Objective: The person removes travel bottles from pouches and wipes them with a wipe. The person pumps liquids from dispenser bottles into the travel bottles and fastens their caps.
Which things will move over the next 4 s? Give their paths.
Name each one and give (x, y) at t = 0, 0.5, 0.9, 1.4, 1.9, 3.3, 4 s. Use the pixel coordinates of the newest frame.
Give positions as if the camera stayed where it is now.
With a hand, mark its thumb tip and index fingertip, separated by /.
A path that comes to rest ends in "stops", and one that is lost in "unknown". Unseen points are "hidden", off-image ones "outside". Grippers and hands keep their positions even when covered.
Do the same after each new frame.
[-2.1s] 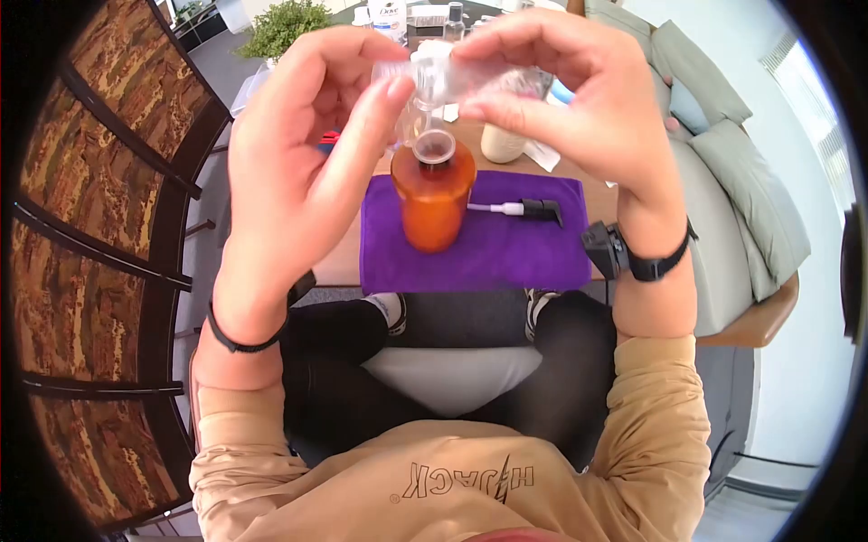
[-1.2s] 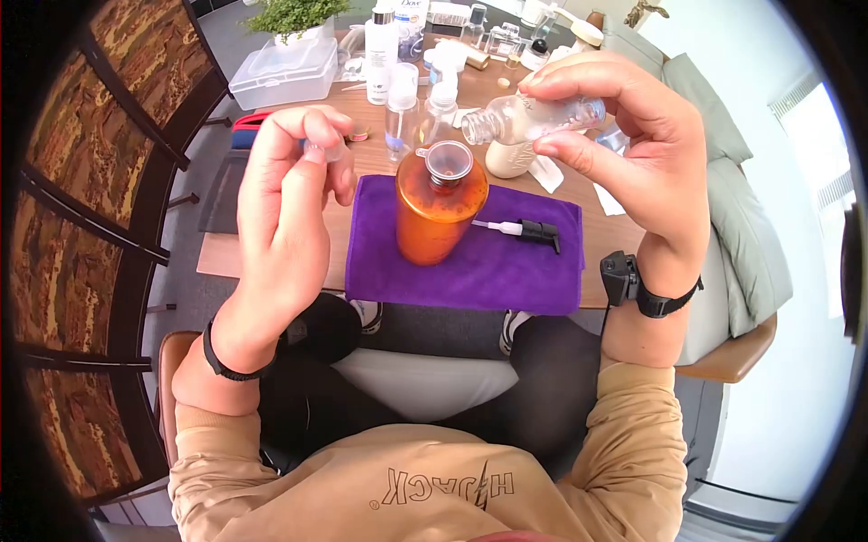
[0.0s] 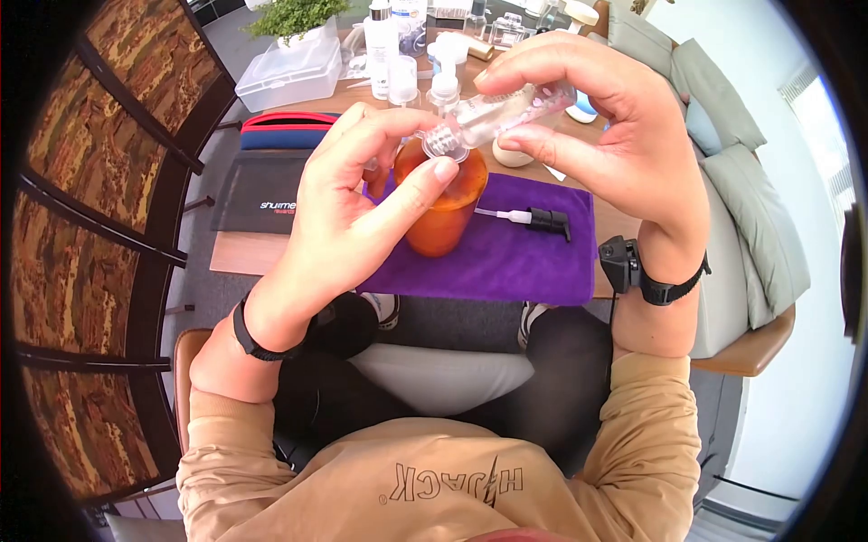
small clear bottle with pink print: (505, 114) (506, 115) (501, 118) (487, 73) (446, 83) (498, 92) (542, 20)
small clear bottle cap: (369, 163) (371, 165) (372, 165) (375, 167) hidden (371, 161) outside
left hand: (442, 170)/(440, 131) (447, 173)/(442, 132) (434, 172)/(439, 137) (447, 176)/(443, 132) (449, 177)/(444, 128) (434, 170)/(437, 130) outside
right hand: (519, 137)/(494, 86) (522, 133)/(490, 86) (530, 127)/(483, 99) (476, 93)/outside (456, 122)/(432, 13) (521, 94)/(514, 11) (582, 35)/outside

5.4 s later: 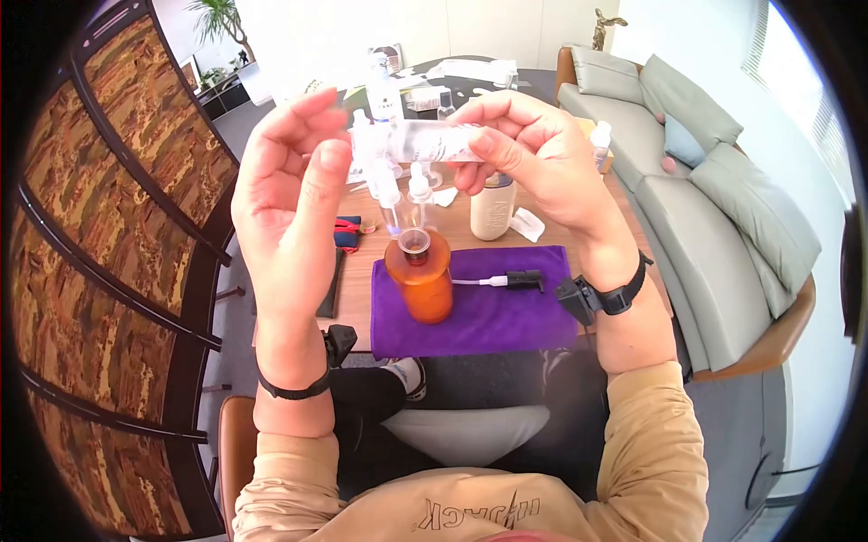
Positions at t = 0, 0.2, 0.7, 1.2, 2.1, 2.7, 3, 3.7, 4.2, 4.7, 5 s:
small clear bottle with pink print: (427, 141) (426, 145) (420, 160) (422, 162) (358, 213) (365, 230) stops
small clear bottle cap: (364, 144) (367, 143) (363, 165) (364, 171) (345, 196) (356, 208) stops
clear spray bottle with blue label: (393, 214) (393, 214) (393, 214) (393, 214) (393, 214) (393, 214) (393, 214) (340, 165) (389, 198) (364, 194) (387, 201)
white spray head with clear cap: (385, 186) (385, 186) (385, 186) (385, 186) (385, 186) (385, 186) (385, 186) (272, 142) (289, 178) (271, 185) (265, 197)
left hand: (342, 144)/(334, 95) (365, 156)/(341, 97) (362, 176)/(339, 111) (360, 178)/(354, 148) (347, 201)/(344, 171) (359, 212)/(358, 187) (376, 193)/(372, 151) (288, 157)/(271, 110) (292, 197)/(277, 131) (275, 169)/(274, 155) (231, 199)/(212, 131)
right hand: (471, 136)/(450, 124) (467, 145)/(448, 133) (455, 165)/(441, 144) (455, 167)/(441, 141) (544, 78)/(505, 85) (546, 80)/(515, 90) (548, 80)/(516, 90) (477, 129)/(465, 105) (395, 239)/(377, 156) (368, 231)/(350, 160) (374, 240)/(360, 166)

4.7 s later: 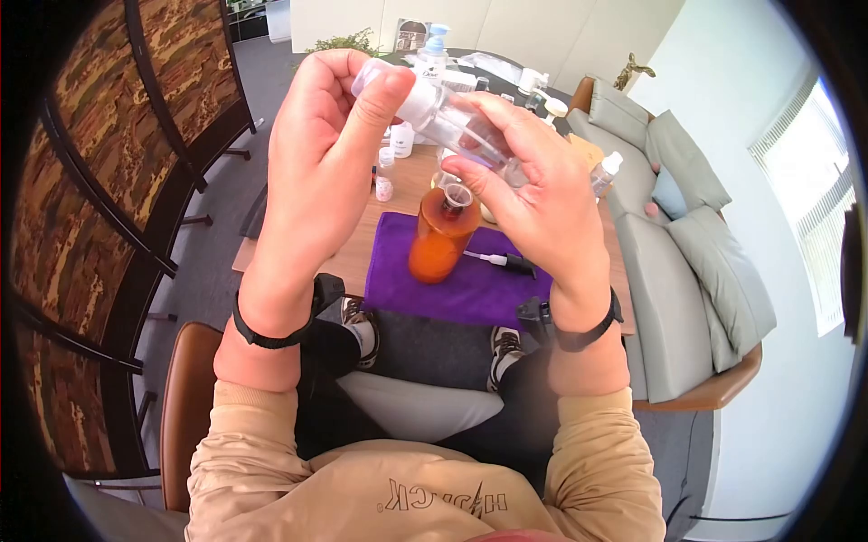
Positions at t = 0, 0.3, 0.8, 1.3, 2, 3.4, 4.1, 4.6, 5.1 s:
clear spray bottle with blue label: (472, 134) (485, 148) (475, 158) (476, 162) (524, 162) (524, 190) (518, 195) (522, 179) (506, 155)
white spray head with clear cap: (393, 89) (405, 94) (392, 117) (367, 113) (338, 102) (390, 251) stops
left hand: (402, 78)/(387, 68) (369, 80)/(375, 12) (397, 98)/(409, 79) (397, 108)/(399, 88) (340, 86)/(338, 76) (401, 198)/(392, 186) (460, 203)/(466, 179) (461, 202)/(463, 184) (459, 204)/(459, 177)
right hand: (452, 168)/(464, 102) (456, 177)/(468, 111) (454, 190)/(462, 127) (457, 194)/(466, 128) (514, 180)/(532, 148) (526, 222)/(539, 186) (529, 207)/(532, 171) (526, 195)/(534, 135) (503, 173)/(508, 116)

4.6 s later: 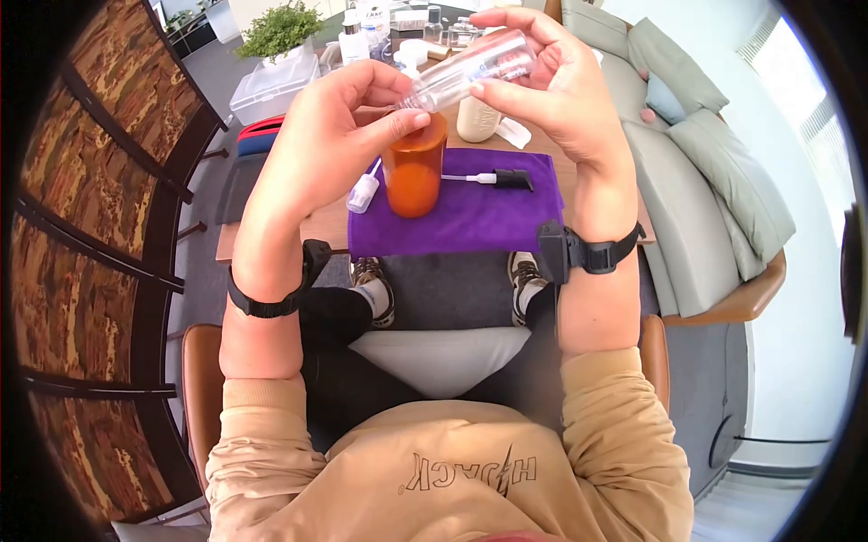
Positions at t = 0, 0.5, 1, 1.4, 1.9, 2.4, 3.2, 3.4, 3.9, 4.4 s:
clear spray bottle with blue label: (475, 70) (450, 50) stops
right hand: (480, 82)/(476, 23) (451, 68)/(441, 11) (445, 61)/(443, 13) (452, 72)/(446, 22) (450, 74)/(441, 27) (449, 71)/(442, 25) (447, 74)/(439, 21) (446, 73)/(437, 20) (446, 71)/(436, 17) (445, 74)/(437, 30)

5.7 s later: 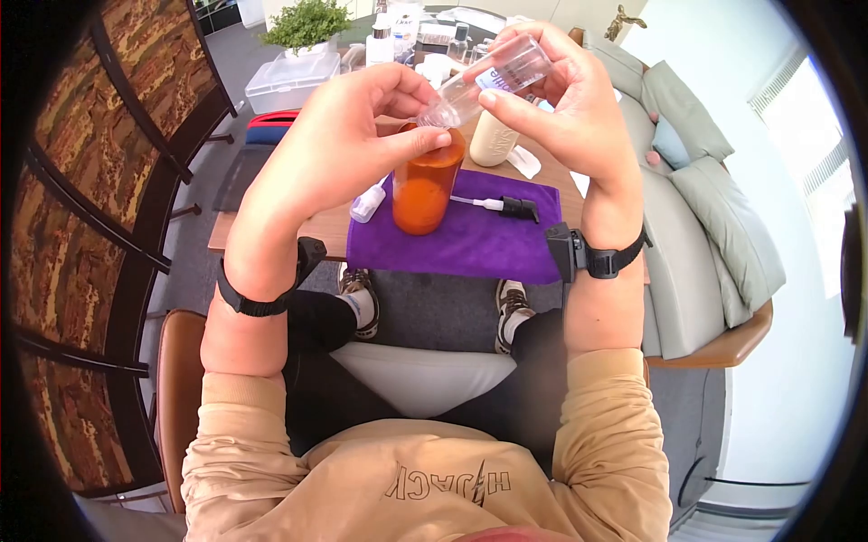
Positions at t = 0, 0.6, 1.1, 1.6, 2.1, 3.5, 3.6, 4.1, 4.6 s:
clear spray bottle with blue label: (494, 80) (498, 80) (501, 81) (499, 80) (500, 81) (571, 29) (594, 28) (519, 45) (507, 69)
white spray head with clear cap: (368, 203) (368, 203) (379, 203) (372, 192) (371, 180) (334, 60) (328, 62) (372, 57) (371, 57)
left hand: (435, 134)/(433, 106) (357, 160)/(349, 125) (369, 229)/(353, 195) (360, 209)/(355, 186) (363, 191)/(349, 179) (331, 82)/(333, 55) (323, 79)/(326, 53) (364, 81)/(367, 31) (361, 87)/(359, 6)
right hand: (483, 96)/(490, 47) (486, 105)/(494, 55) (489, 110)/(493, 57) (488, 111)/(491, 58) (488, 111)/(494, 58) (575, 34)/(582, 2) (591, 32)/(596, 2) (503, 70)/(521, 8) (506, 70)/(496, 55)

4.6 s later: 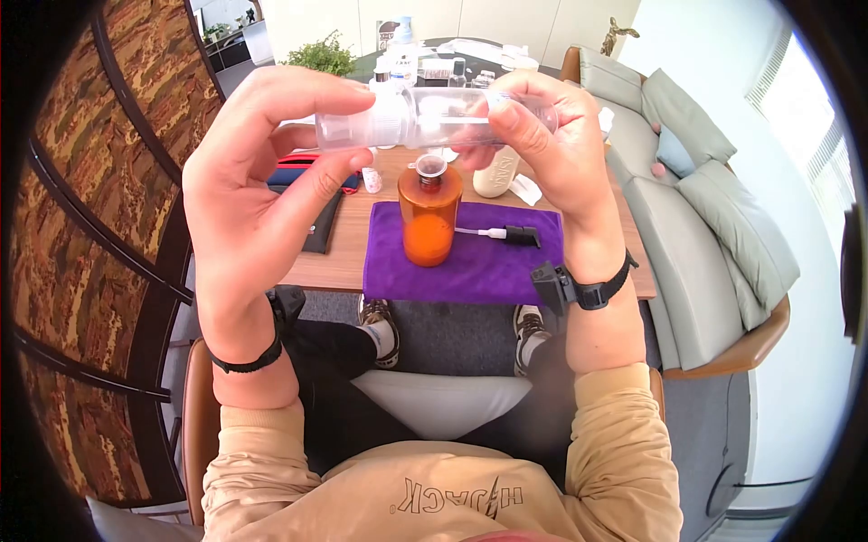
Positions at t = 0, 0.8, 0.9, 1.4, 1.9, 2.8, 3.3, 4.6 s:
clear spray bottle with blue label: (481, 117) (474, 109) (472, 109) (468, 113) (438, 93) (410, 127) (402, 132) (454, 140)
white spray head with clear cap: (364, 122) (356, 112) (354, 109) (349, 114) (319, 101) (394, 92) (395, 94) (432, 99)
clear travel bottle with white pump: (433, 140) (433, 140) (433, 140) (433, 140) (433, 140) (433, 140) (433, 140) (453, 64)
left hand: (358, 148)/(349, 78) (361, 123)/(353, 57) (357, 131)/(354, 77) (387, 133)/(371, 76) (358, 106)/(325, 46) (393, 116)/(419, 72) (389, 143)/(417, 106) (423, 39)/(439, 22)
right hand: (479, 119)/(472, 104) (474, 112)/(460, 99) (472, 114)/(460, 101) (465, 118)/(461, 113) (475, 100)/(460, 96) (661, 49)/(584, 51) (681, 58)/(603, 64) (540, 80)/(536, 51)

